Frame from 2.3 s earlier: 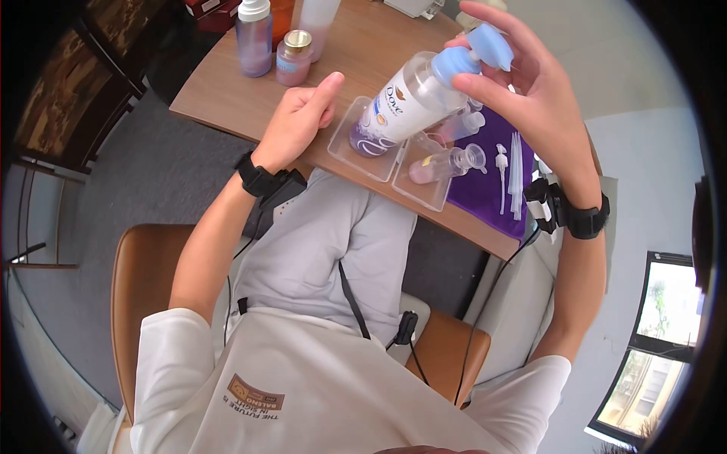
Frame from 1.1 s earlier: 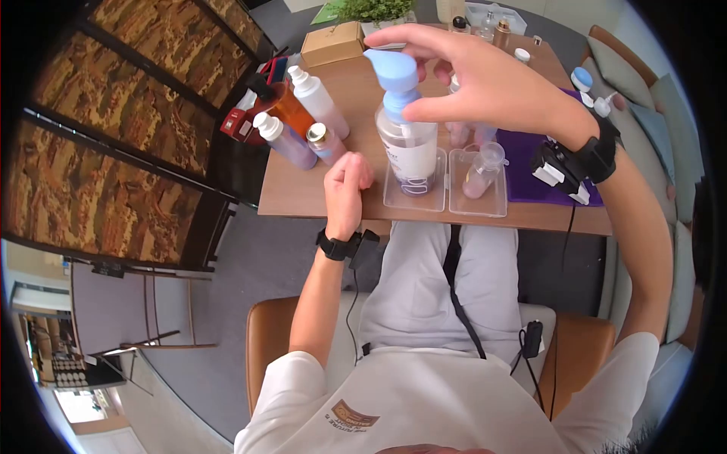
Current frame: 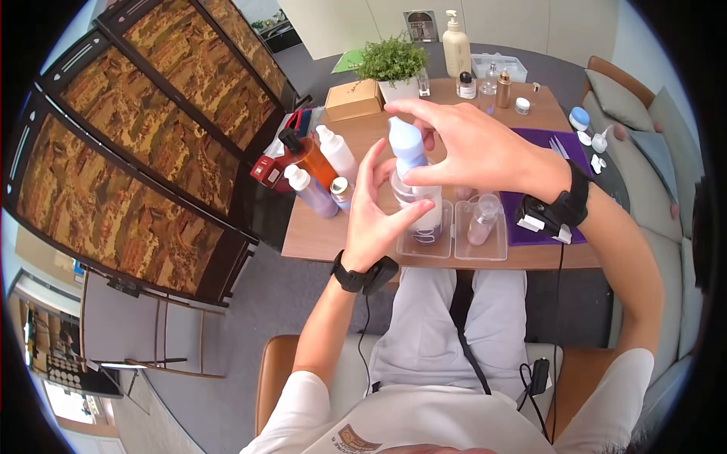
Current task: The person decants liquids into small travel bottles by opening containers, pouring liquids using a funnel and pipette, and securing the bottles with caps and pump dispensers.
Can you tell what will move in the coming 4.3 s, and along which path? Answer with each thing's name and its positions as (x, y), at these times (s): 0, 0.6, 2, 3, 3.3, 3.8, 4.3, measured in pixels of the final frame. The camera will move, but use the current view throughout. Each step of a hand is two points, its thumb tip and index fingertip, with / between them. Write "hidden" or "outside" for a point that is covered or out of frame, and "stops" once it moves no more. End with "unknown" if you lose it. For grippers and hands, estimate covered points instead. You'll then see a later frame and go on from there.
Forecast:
large Dove bottle with blue pump: (418, 195) (420, 197) (417, 195) (373, 151) (378, 153) stops
left hand: (428, 208)/(377, 144) (431, 204)/(381, 141) (418, 207)/(370, 147) (310, 214)/(332, 219) stops
right hand: (413, 178)/(393, 112) (417, 175)/(384, 113) (417, 175)/(393, 121) (351, 129)/(377, 109) (355, 128)/(382, 111) (372, 113)/(387, 104) (509, 194)/(515, 204)

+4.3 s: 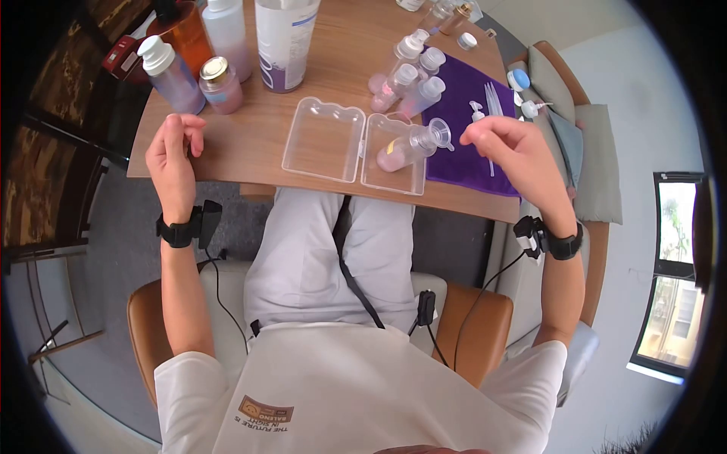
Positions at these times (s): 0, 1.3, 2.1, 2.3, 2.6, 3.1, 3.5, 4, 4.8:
small clear funnel: (438, 134) (457, 130) stops
clear travel bottle with pink liquid: (404, 150) (404, 150) (404, 150) (404, 150) (404, 150) (404, 150) (404, 150) (408, 143) (428, 147)
small white pump dispenser: (477, 115) (477, 115) (491, 108) (517, 105) (537, 101) (531, 101) (522, 101) (445, 120) (463, 140)
left hand: (171, 117)/(201, 124) (173, 115)/(201, 120) (186, 115)/(206, 123) (231, 132)/(232, 128) (296, 174)/(296, 154) (300, 177)/(301, 164) (366, 172)/(375, 123) (426, 160)/(419, 100) (434, 167)/(444, 99)
right hand: (469, 132)/(464, 142) (473, 137)/(477, 135) (485, 114)/(495, 105) (515, 110)/(520, 94) (541, 105)/(542, 77) (552, 99)/(549, 58) (531, 116)/(525, 75) (441, 136)/(452, 99) (454, 149)/(485, 77)

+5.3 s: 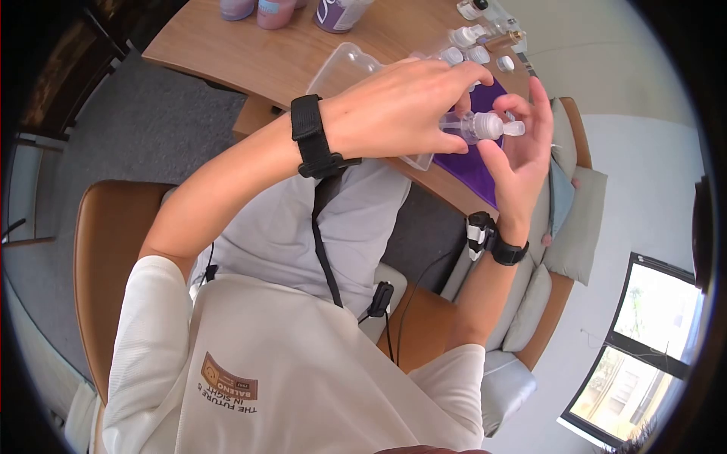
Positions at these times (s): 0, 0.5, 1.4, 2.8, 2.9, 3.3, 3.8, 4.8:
clear travel bottle with pink liquid: (454, 127) (456, 126) (450, 147) (436, 133) (437, 126) (442, 122) (442, 129) (436, 118)
small white pump dispenser: (492, 126) (494, 122) (504, 112) (530, 131) (522, 114) (493, 108) (495, 111) (501, 98)
left hand: (456, 140)/(485, 83) (460, 140)/(488, 84) (481, 147)/(493, 94) (466, 146)/(482, 87) (468, 139)/(479, 80) (470, 138)/(476, 81) (467, 137)/(474, 86) (466, 127)/(472, 71)
right hand: (481, 131)/(530, 78) (482, 134)/(525, 77) (525, 118)/(517, 71) (551, 155)/(538, 131) (537, 148)/(522, 125) (495, 124)/(497, 93) (494, 122)/(494, 87) (490, 110)/(520, 38)

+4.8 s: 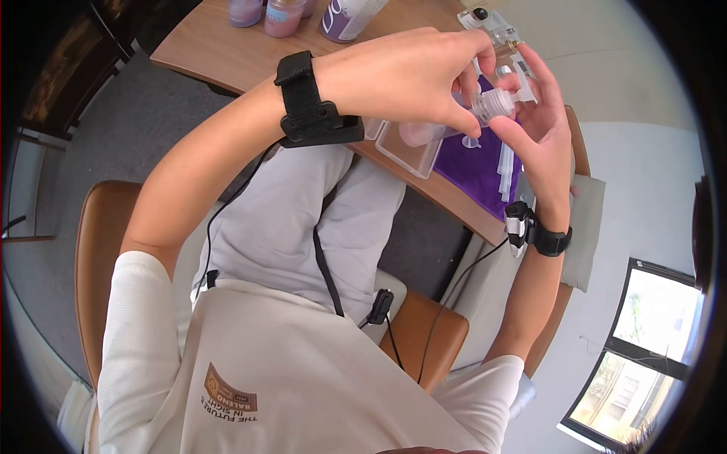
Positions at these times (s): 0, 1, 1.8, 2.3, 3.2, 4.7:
clear travel bottle with pink liquid: (441, 123) (449, 117) (435, 101) (415, 73) (417, 52) (419, 48)
small white pump dispenser: (500, 103) (501, 100) (482, 84) (487, 67) (432, 30) (434, 34)
left hand: (469, 129)/(473, 79) (485, 122)/(484, 71) (457, 110)/(461, 52) (430, 76)/(439, 26) (432, 53)/(438, 13) (290, 26)/(266, 77)
right hand: (491, 114)/(517, 49) (490, 106)/(517, 52) (476, 99)/(512, 43) (486, 82)/(530, 37) (485, 179)/(494, 163) (475, 178)/(485, 205)

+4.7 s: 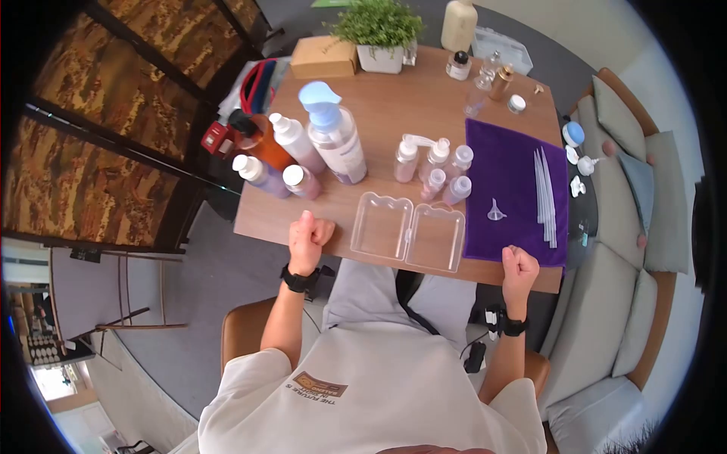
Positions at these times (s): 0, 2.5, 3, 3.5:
left hand: (301, 211)/(307, 244) (316, 209)/(313, 240) unknown

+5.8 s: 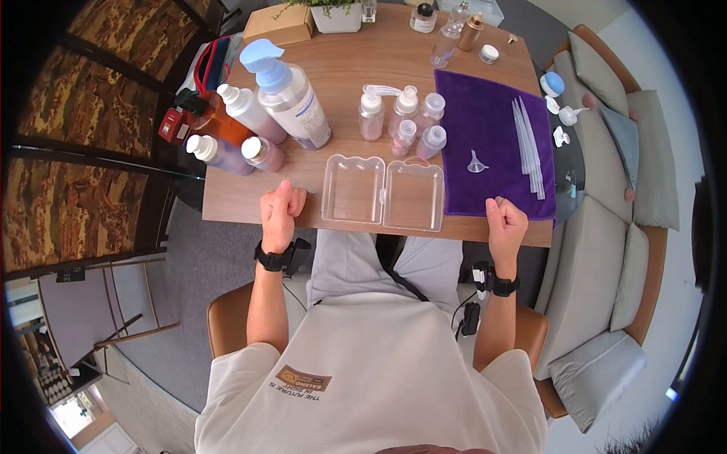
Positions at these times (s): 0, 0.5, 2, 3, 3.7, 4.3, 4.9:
small pink jar with gold lid: (262, 154) (262, 154) (262, 153) (412, 191) (415, 199) (405, 200) (406, 201)
left hand: (282, 180)/(284, 215) (286, 181)/(286, 214) (278, 159)/(253, 139) (416, 212)/(415, 174) (421, 222)/(415, 165) (414, 215)/(402, 162) (417, 216)/(392, 157)
right hand: (486, 199)/(503, 223) (486, 198)/(503, 222) (485, 201)/(502, 225) (483, 204)/(502, 228) (480, 203)/(496, 224) (411, 207)/(426, 189) (407, 209)/(417, 193)

